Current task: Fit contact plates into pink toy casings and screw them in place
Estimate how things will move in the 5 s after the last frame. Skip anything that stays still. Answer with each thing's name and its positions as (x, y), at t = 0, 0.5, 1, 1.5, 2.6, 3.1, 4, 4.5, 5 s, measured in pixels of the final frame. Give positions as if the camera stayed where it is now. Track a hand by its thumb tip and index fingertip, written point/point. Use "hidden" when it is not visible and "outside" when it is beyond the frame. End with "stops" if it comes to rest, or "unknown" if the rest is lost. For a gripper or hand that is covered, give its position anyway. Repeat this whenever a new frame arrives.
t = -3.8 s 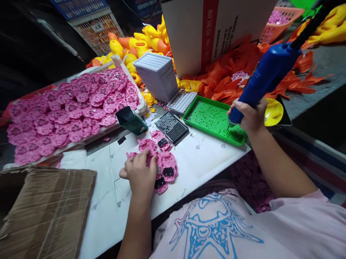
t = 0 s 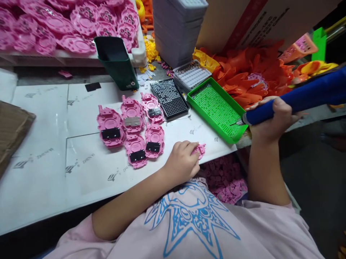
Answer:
blue electric screwdriver: (300, 99) (299, 88) (298, 90) (301, 110) (257, 129) (276, 128) (300, 92) (299, 89) (292, 117)
pink toy casing with black plate: (198, 151) (198, 148) (197, 148) (197, 148) (195, 150) (207, 156) hidden hidden hidden
pink toy casing with black plate: (154, 141) (154, 141) (154, 141) (154, 141) (154, 141) (154, 141) (156, 134) (161, 133) (195, 150)
left hand: (198, 161)/(200, 154) (197, 158)/(199, 153) (198, 158)/(200, 152) (198, 158)/(197, 152) (198, 158)/(193, 154) (206, 172)/(207, 156) (160, 142)/(160, 128) (165, 147)/(175, 136) (194, 161)/(199, 155)
right hand: (275, 100)/(277, 101) (263, 101)/(275, 94) (264, 102)/(273, 96) (297, 107)/(282, 105) (225, 142)/(219, 133) (261, 130)/(255, 125) (269, 98)/(281, 90) (266, 100)/(276, 94) (289, 116)/(272, 117)

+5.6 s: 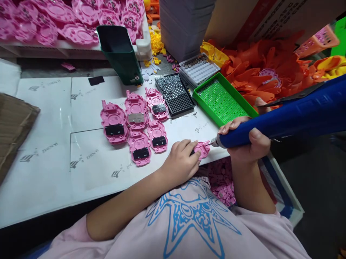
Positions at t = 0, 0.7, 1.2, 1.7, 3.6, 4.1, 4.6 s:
blue electric screwdriver: (287, 119) (273, 130) (291, 123) (303, 93) (274, 122) (273, 136) (280, 131)
right hand: (252, 129)/(238, 127) (236, 143)/(238, 126) (288, 122)/(276, 117) (283, 97)/(289, 92) (251, 131)/(237, 129) (235, 147)/(228, 135) (248, 142)/(247, 130)

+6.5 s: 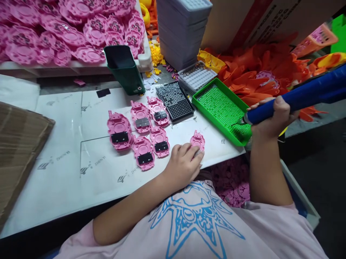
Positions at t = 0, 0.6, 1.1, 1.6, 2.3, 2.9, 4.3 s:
blue electric screwdriver: (300, 96) (301, 89) (302, 115) (270, 110) (277, 115) (330, 97) (252, 103)
pink toy casing with silver plate: (197, 145) (197, 144) (201, 151) (202, 150) (199, 151) (199, 155) (199, 149)
left hand: (200, 163)/(203, 154) (199, 162)/(202, 152) (202, 166)/(206, 156) (202, 168)/(207, 158) (202, 169)/(202, 156) (191, 158)/(190, 160) (194, 174)/(204, 165)
right hand: (281, 101)/(283, 99) (275, 100)/(280, 97) (303, 111)/(283, 112) (240, 119)/(231, 120) (259, 125)/(250, 120) (268, 137)/(250, 104) (203, 120)/(208, 118)

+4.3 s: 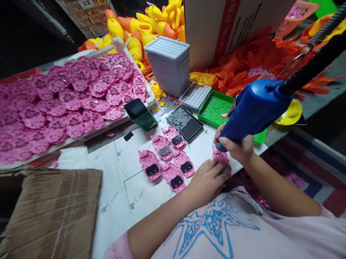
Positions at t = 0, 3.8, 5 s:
blue electric screwdriver: (253, 112) (284, 62) (266, 45)
right hand: (216, 138)/(220, 133) outside/(331, 50) (242, 67)/(252, 53)

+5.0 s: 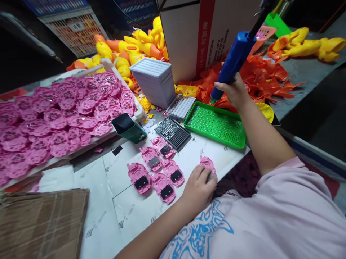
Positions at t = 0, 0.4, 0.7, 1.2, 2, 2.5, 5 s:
blue electric screwdriver: (232, 65) (245, 70) (237, 78) (230, 76) (228, 81) hidden (263, 98)
pink toy casing with silver plate: (208, 169) (208, 168) (208, 169) (205, 166) (201, 165) (196, 162) hidden
left hand: (213, 186)/(217, 179) (213, 189)/(217, 177) (214, 192)/(220, 177) (213, 190)/(215, 172) (213, 187)/(215, 175) (212, 187)/(209, 169) (171, 154)/(168, 149)
right hand: (216, 83)/(223, 71) (215, 81)/(219, 84) (208, 96)/(215, 95) (205, 98)/(211, 96) (206, 99)/(208, 100) unknown

